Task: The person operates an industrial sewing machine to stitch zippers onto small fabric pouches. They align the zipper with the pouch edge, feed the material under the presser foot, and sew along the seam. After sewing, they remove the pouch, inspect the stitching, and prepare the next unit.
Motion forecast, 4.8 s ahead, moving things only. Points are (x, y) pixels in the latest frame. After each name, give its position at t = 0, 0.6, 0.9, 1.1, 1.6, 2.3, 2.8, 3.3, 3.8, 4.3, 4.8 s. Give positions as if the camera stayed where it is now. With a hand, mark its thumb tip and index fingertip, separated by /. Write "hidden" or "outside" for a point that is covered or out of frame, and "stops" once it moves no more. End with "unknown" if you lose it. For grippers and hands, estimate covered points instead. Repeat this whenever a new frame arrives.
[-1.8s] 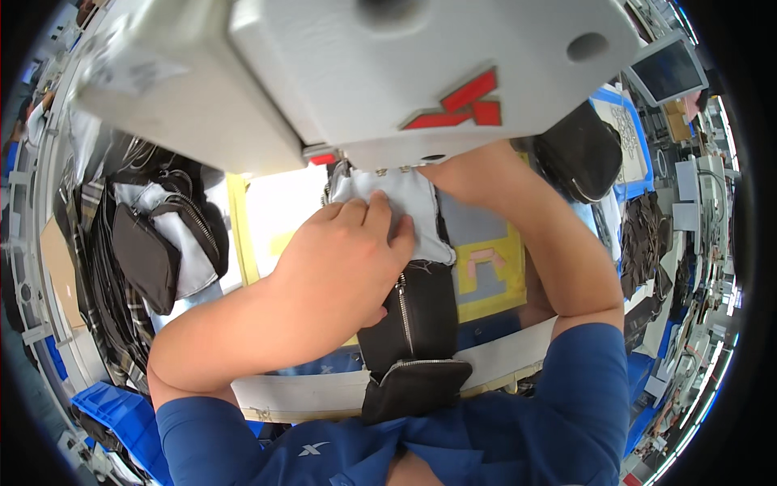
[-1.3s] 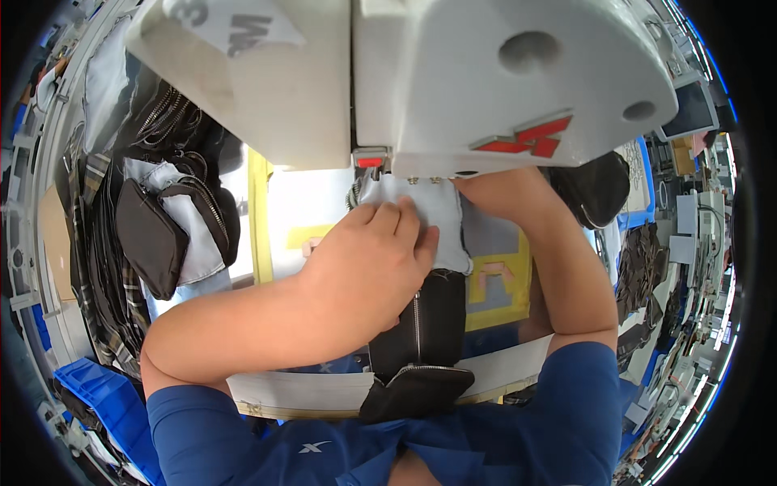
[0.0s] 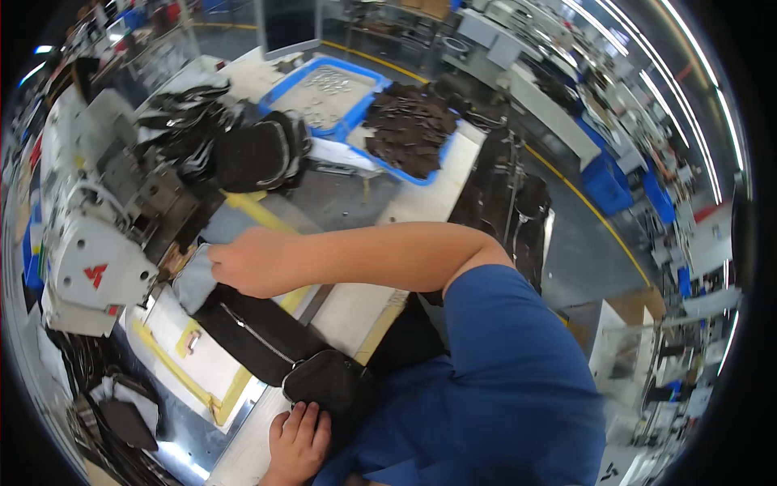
black zippered panel with pouches at both ends: (257, 337) (462, 240) (549, 241) (537, 250) hidden hidden hidden hidden hidden hidden hidden
black zipper panel with plaid flaps: (92, 420) (92, 420) (92, 420) (92, 420) (92, 420) (109, 471) (127, 433) (170, 385) (188, 420) (167, 378) (120, 360)
left hand: (320, 430)/(323, 417) (355, 384)/(366, 374) (465, 362)/(479, 341) (428, 370)/(434, 342) (166, 422)/(152, 421) unknown
right hand: (242, 289)/(233, 272) (529, 114)/(530, 109) (588, 132)/(587, 125) (584, 124)/(586, 123) (352, 218)/(356, 216) (314, 248)/(320, 247) (228, 392)/(200, 374) (256, 366)/(225, 349) (257, 376)/(252, 368) (181, 309)/(177, 304) (193, 343)/(177, 323)

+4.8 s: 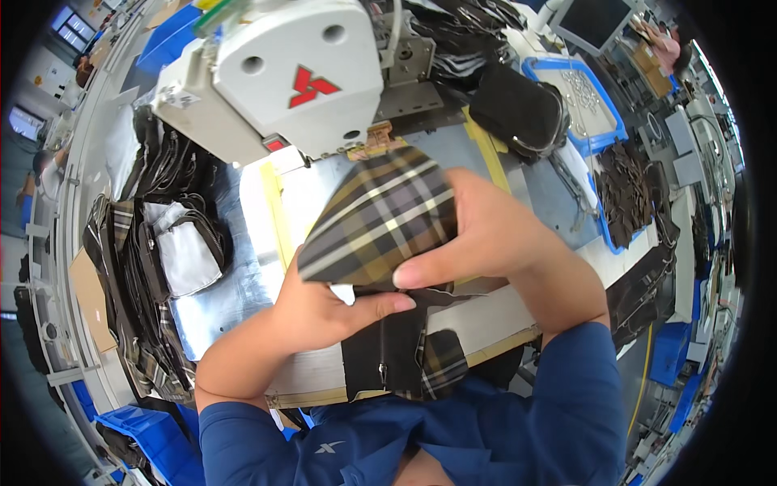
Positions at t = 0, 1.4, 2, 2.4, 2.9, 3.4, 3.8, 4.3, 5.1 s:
black zipper panel with plaid flaps: (388, 298) (401, 264) (390, 270) (390, 277) (401, 322) (394, 323) (378, 302) (365, 300) (389, 299)
left hand: (406, 304)/(403, 247) (366, 314)/(389, 308) (365, 308)/(383, 312) (354, 295)/(362, 300) (368, 322)/(379, 331) (365, 325)/(372, 322) (359, 355)/(340, 324) (344, 341)/(349, 336) (375, 397)/(386, 326)
right hand: (400, 266)/(372, 219) (385, 287)/(361, 236) (384, 271)/(375, 221) (416, 279)/(385, 215) (418, 299)/(409, 290) (418, 317)/(408, 303) (412, 314)/(404, 303) (411, 325)/(409, 328) (417, 315)/(414, 313)

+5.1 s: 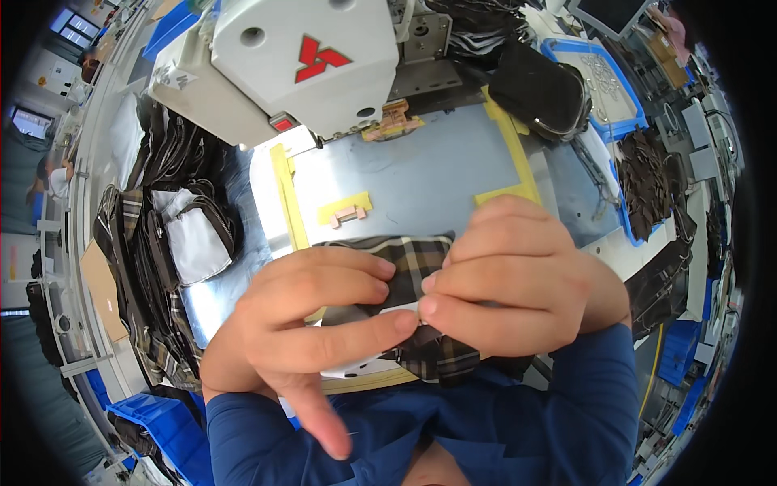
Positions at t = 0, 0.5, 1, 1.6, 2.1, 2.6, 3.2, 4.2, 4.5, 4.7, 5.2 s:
black zipper panel with plaid flaps: (409, 298) (406, 301) (403, 316) (432, 245) (428, 233) (429, 250) (432, 247) (425, 241) (429, 240) stops
small dark brown tab: hidden hidden hidden hidden hidden hidden hidden (638, 168) (631, 131) (487, 114) (401, 148)
left hand: (389, 397)/(403, 322) (383, 306)/(395, 293) (395, 302)/(403, 286) (411, 220)/(390, 163) (426, 242)/(402, 163) (425, 244)/(407, 167) (426, 244)/(406, 169) (410, 236)/(396, 161) (418, 235)/(401, 159) (424, 236)/(410, 171) (431, 237)/(417, 183)
right hand: (436, 310)/(434, 308) (432, 310)/(427, 299) (428, 309)/(419, 292) (410, 146)/(418, 133) (424, 159)/(427, 125) (413, 203)/(410, 164) (414, 203)/(412, 163) (635, 169)/(641, 165) (628, 141)/(631, 135) (508, 120)/(507, 113) (427, 169)/(418, 156)

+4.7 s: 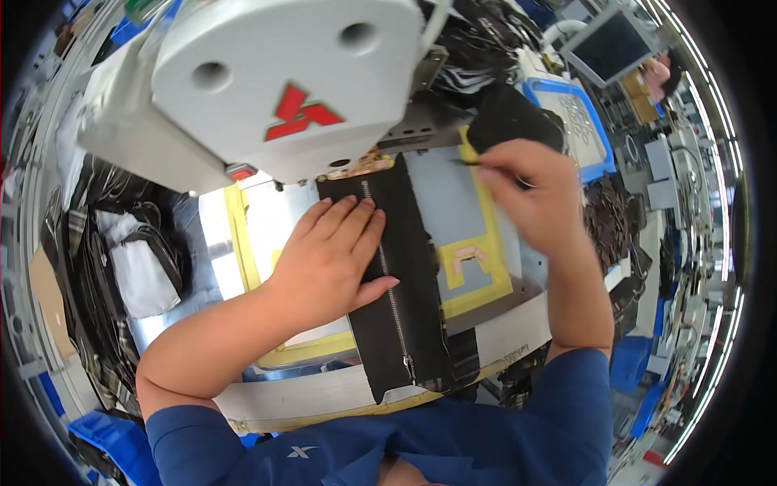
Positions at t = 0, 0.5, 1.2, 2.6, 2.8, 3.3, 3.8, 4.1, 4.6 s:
black zipper panel with plaid flaps: (395, 282) (396, 286) (394, 284) (371, 284) stops
small dark brown tab: (469, 162) (370, 187) (366, 186) hidden hidden hidden hidden hidden hidden
left hand: (385, 281)/(377, 213) (393, 283)/(383, 226) (380, 268)/(367, 208) (364, 265)/(339, 203) (362, 266)/(337, 202) (363, 267)/(337, 202) (366, 268)/(337, 203) (363, 267)/(334, 204) (359, 272)/(337, 203)
right hand: (489, 172)/(490, 163) (395, 212)/(387, 197) (390, 209)/(381, 197) (370, 206)/(366, 197) (365, 209)/(362, 199) (365, 213)/(362, 199) (373, 213)/(360, 192) (366, 217)/(355, 196) (364, 221)/(358, 204)

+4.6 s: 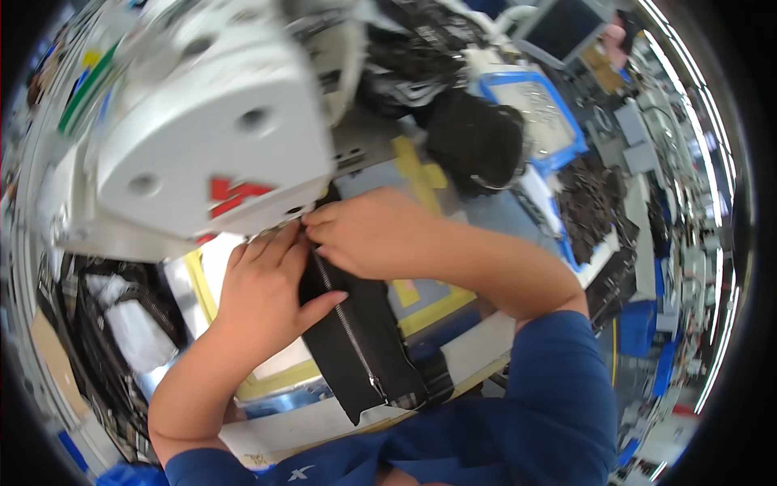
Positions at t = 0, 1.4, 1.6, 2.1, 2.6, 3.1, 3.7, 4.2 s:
black zipper panel with plaid flaps: (345, 316) (361, 305) (368, 310) (366, 309) (367, 308) (369, 308) (369, 307) (350, 307)
small metal ring: hidden (385, 169) (335, 225) (331, 230) (333, 221) hidden hidden hidden
left hand: (333, 302)/(300, 240) (343, 300)/(328, 250) (346, 302)/(333, 250) (347, 299)/(329, 237) (348, 301)/(331, 236) (349, 297)/(326, 231) (340, 296)/(324, 230) (330, 286)/(303, 231)
right hand: (329, 252)/(321, 236) (408, 169)/(389, 159) (350, 227)/(337, 218) (343, 228)/(327, 222) (338, 215)/(337, 209) (356, 230)/(338, 215) (353, 229)/(337, 213) (328, 224)/(319, 213)

